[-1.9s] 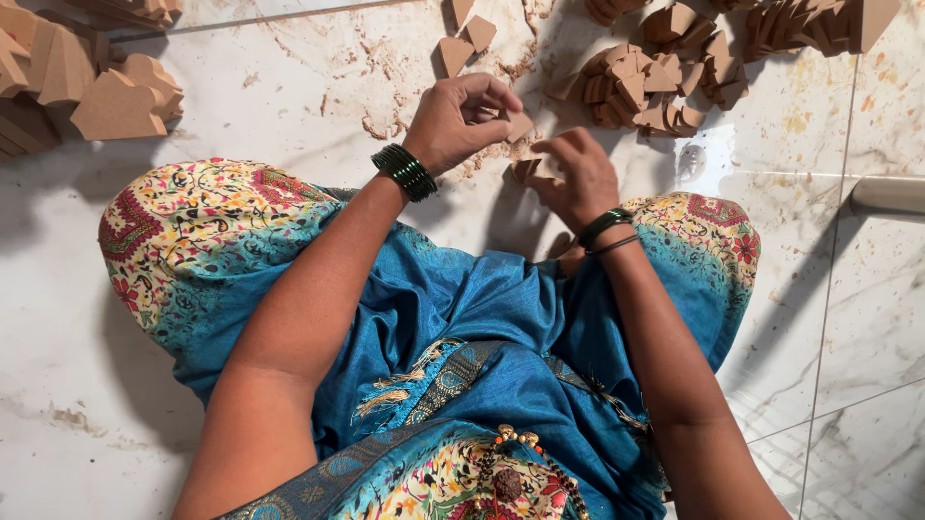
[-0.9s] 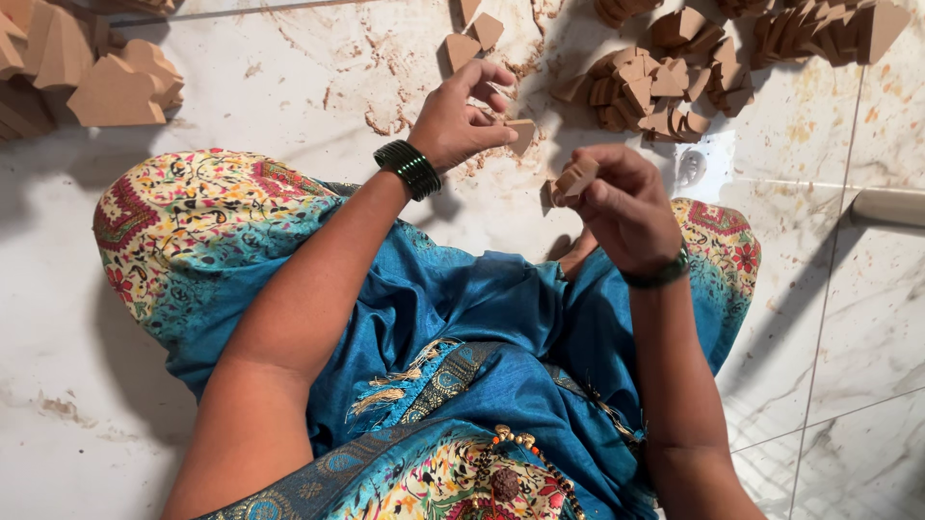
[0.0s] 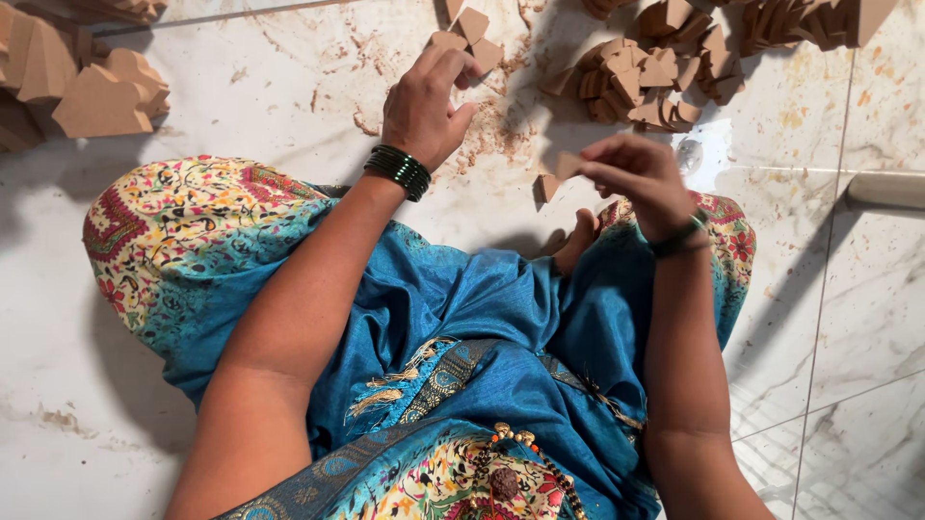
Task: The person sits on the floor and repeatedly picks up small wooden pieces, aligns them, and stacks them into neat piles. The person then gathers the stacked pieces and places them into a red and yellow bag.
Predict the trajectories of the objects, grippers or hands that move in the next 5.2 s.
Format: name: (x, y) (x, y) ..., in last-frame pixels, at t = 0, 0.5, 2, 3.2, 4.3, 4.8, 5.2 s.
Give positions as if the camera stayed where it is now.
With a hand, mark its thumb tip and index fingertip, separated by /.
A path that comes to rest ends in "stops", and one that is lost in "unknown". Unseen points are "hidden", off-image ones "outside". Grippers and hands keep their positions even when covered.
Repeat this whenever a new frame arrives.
small wooden wedge piece: (487, 55) (487, 55) (487, 55) (487, 55) (487, 55) (492, 63) (561, 167)
small wooden wedge piece: (567, 165) (543, 175) (500, 149) (673, 115) hidden hidden hidden
small wooden wedge piece: (548, 186) (548, 186) (493, 158) (673, 121) hidden hidden hidden
small wooden wedge piece: (447, 40) (447, 40) (447, 40) (447, 40) (447, 40) (456, 63) (466, 82)
left hand: (472, 104)/(472, 73) (515, 143)/(519, 108) (498, 81)/(522, 107) (496, 84)/(515, 100) (455, 101)/(463, 54) (447, 92)/(455, 33) (470, 88)/(472, 56)
right hand: (590, 170)/(589, 157) (566, 167)/(567, 158) (502, 170)/(501, 139) (663, 113)/(666, 92) (587, 91)/(575, 60) (489, 78)/(503, 24) (553, 189)/(553, 155)

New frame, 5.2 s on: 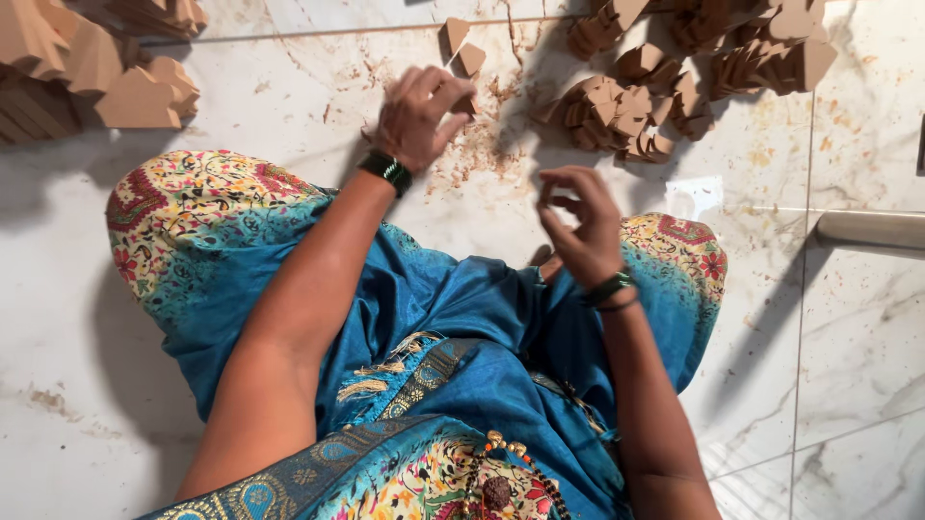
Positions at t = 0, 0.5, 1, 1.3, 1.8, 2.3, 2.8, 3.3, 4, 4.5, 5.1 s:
small wooden wedge piece: (546, 185) (522, 192) hidden hidden hidden hidden hidden hidden (524, 203) (519, 199) (522, 192)
small wooden wedge piece: (462, 104) (479, 204) (476, 203) (474, 202) (472, 210) (479, 210) (487, 211) (489, 212) (491, 214) (490, 217) hidden
left hand: (469, 117)/(472, 89) (466, 195)/(473, 182) (482, 218)/(494, 183) (470, 181)/(471, 134) (475, 206)/(483, 171) (467, 219)/(473, 183) (490, 224)/(495, 181) (481, 208)/(500, 189) (495, 215)/(491, 171) (493, 212)/(499, 193) (478, 204)/(486, 192)
right hand: (540, 207)/(540, 175) (525, 195)/(519, 188) (524, 191)/(518, 185) (526, 201)/(522, 189) (522, 207)/(524, 192) (529, 219)/(532, 187) (533, 210)/(530, 187) (520, 203)/(529, 192) (524, 218)/(530, 176) (539, 191)/(531, 186) (516, 188)/(522, 181)

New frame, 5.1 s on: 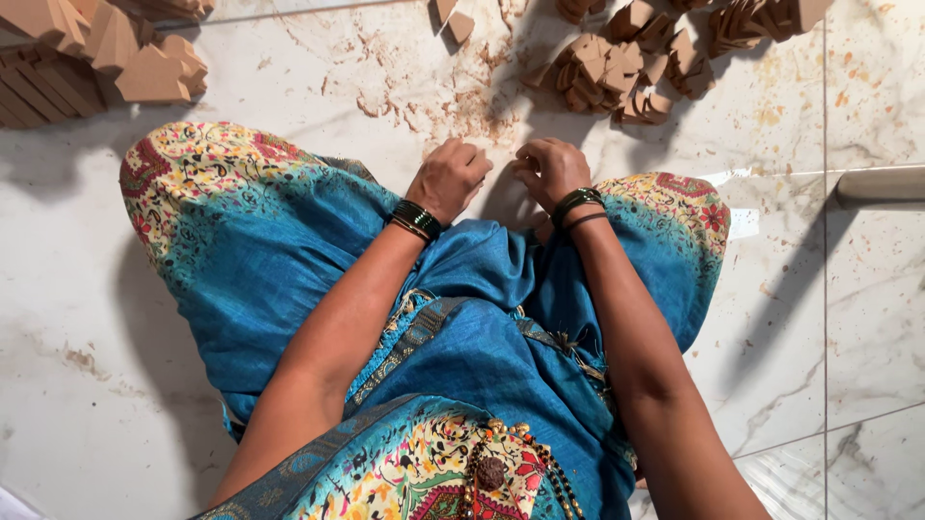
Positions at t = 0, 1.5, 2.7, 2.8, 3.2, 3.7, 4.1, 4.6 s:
small wooden wedge piece: (522, 165) (504, 140) (632, 79) (627, 80) hidden hidden hidden hidden
small wooden wedge piece: hidden (492, 142) (632, 85) (628, 86) hidden hidden hidden hidden
small wooden wedge piece: (460, 26) (460, 26) (460, 26) (460, 26) (460, 26) (460, 26) (460, 26) (442, 34)
small wooden wedge piece: (445, 9) (445, 9) (445, 9) (445, 9) (445, 9) (445, 9) (445, 9) (423, 20)
left hand: (480, 180)/(486, 167) (485, 144)/(491, 120) (459, 37)/(456, 24) (466, 38)/(461, 24) (471, 57)/(465, 40) (432, 14)/outside outside (441, 2)/outside
right hand: (517, 163)/(522, 155) (497, 157)/(499, 125) (622, 94)/(626, 56) (615, 90)/(621, 54) (643, 76)/(663, 44) (648, 67)/(678, 32) (535, 44)/(529, 23) (468, 60)/(449, 32)

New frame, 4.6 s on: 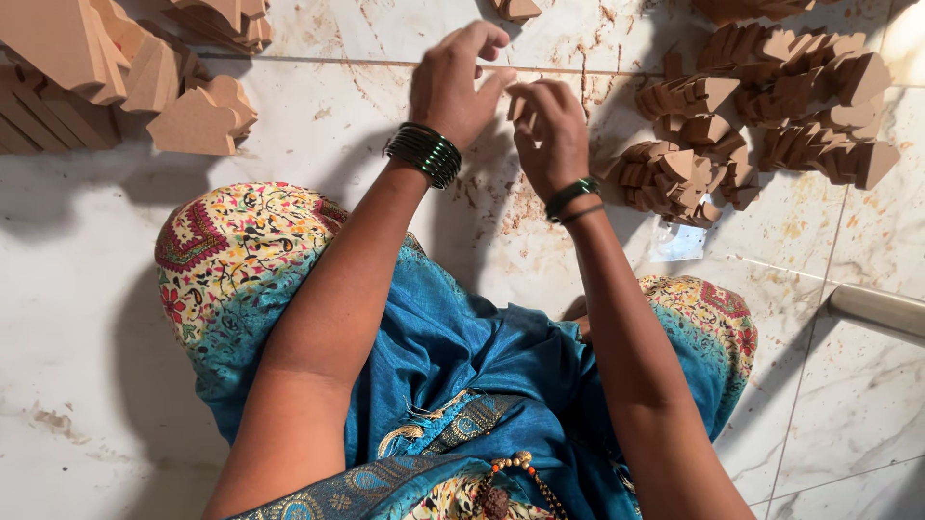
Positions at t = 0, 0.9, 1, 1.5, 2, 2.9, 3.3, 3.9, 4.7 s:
small wooden wedge piece: (493, 78) (466, 50) (466, 50) (462, 46) hidden hidden hidden hidden hidden
bunch of small wooden pieces: (516, 9) outside outside (530, 95) (630, 234) (547, 179) stops
left hand: (515, 63)/(501, 37) outside/(478, 1) outside/(478, 3) outside (513, 66)/(517, 79) (567, 114)/(567, 106) (524, 186)/(532, 159) (519, 149)/(528, 137) (511, 166)/(531, 140)
right hand: (525, 121)/(514, 91) (506, 18)/outside (498, 16)/outside (525, 117)/(526, 75) (658, 242)/(637, 205) (617, 237)/(622, 181) (572, 216)/(571, 189) (598, 211)/(593, 191) (589, 218)/(587, 192)

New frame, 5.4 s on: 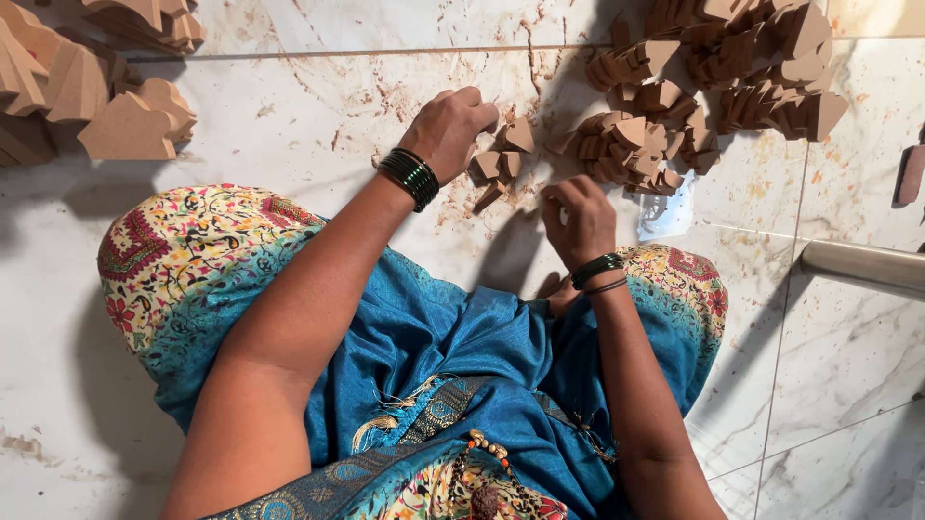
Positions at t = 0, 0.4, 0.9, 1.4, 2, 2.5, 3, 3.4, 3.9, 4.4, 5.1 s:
small wooden wedge piece: hidden hidden hidden (542, 189) (540, 190) (595, 164) (596, 170) (578, 176) (582, 167) (673, 171) (692, 157)
small wooden wedge piece: hidden hidden hidden hidden hidden hidden (519, 164) (570, 179) (571, 167) (668, 175) (687, 161)
left hand: (466, 132)/(483, 125) (478, 126)/(484, 124) (461, 114)/(480, 118) (455, 113)/(468, 121) (450, 115)/(464, 119) (467, 128)/(474, 114) (517, 182)/(518, 147) (567, 194)/(569, 166) (557, 179)/(558, 155) (500, 174)/(505, 141) (436, 155)/(440, 138)
right hand: (547, 198)/(547, 195) (550, 195)/(549, 194) (553, 191)/(550, 184) (547, 204)/(549, 172) (536, 204)/(543, 177) (616, 167)/(599, 141) (609, 199)/(606, 142) (590, 199)/(592, 144) (602, 186)/(594, 141) (675, 157)/(694, 147) (696, 142)/(724, 136)

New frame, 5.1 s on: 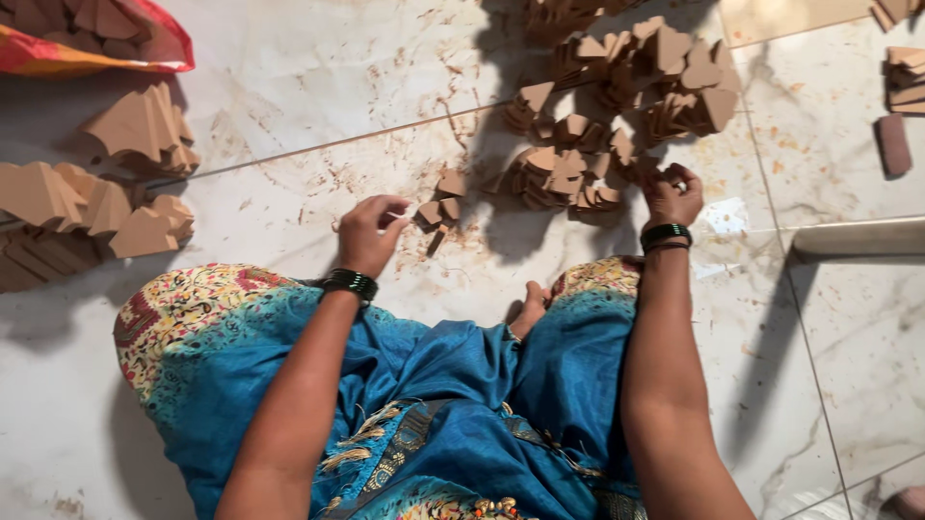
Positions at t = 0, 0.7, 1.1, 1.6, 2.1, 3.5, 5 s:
small wooden wedge piece: hidden hidden hidden hidden (536, 222) (488, 238) (488, 233)
small wooden wedge piece: hidden hidden hidden hidden (425, 205) (413, 228) (434, 238)
left hand: (406, 219)/(406, 204) (437, 250)/(448, 224) (447, 249)/(444, 220) (431, 250)/(443, 229) (437, 228)/(437, 218) (434, 231)/(425, 222) (440, 246)/(437, 240)
right hand: (652, 162)/(678, 151) (601, 181)/(600, 149) (598, 185)/(596, 143) (468, 210)/(444, 174) (528, 232)/(520, 204) (498, 231)/(499, 222) (496, 230)/(501, 226)

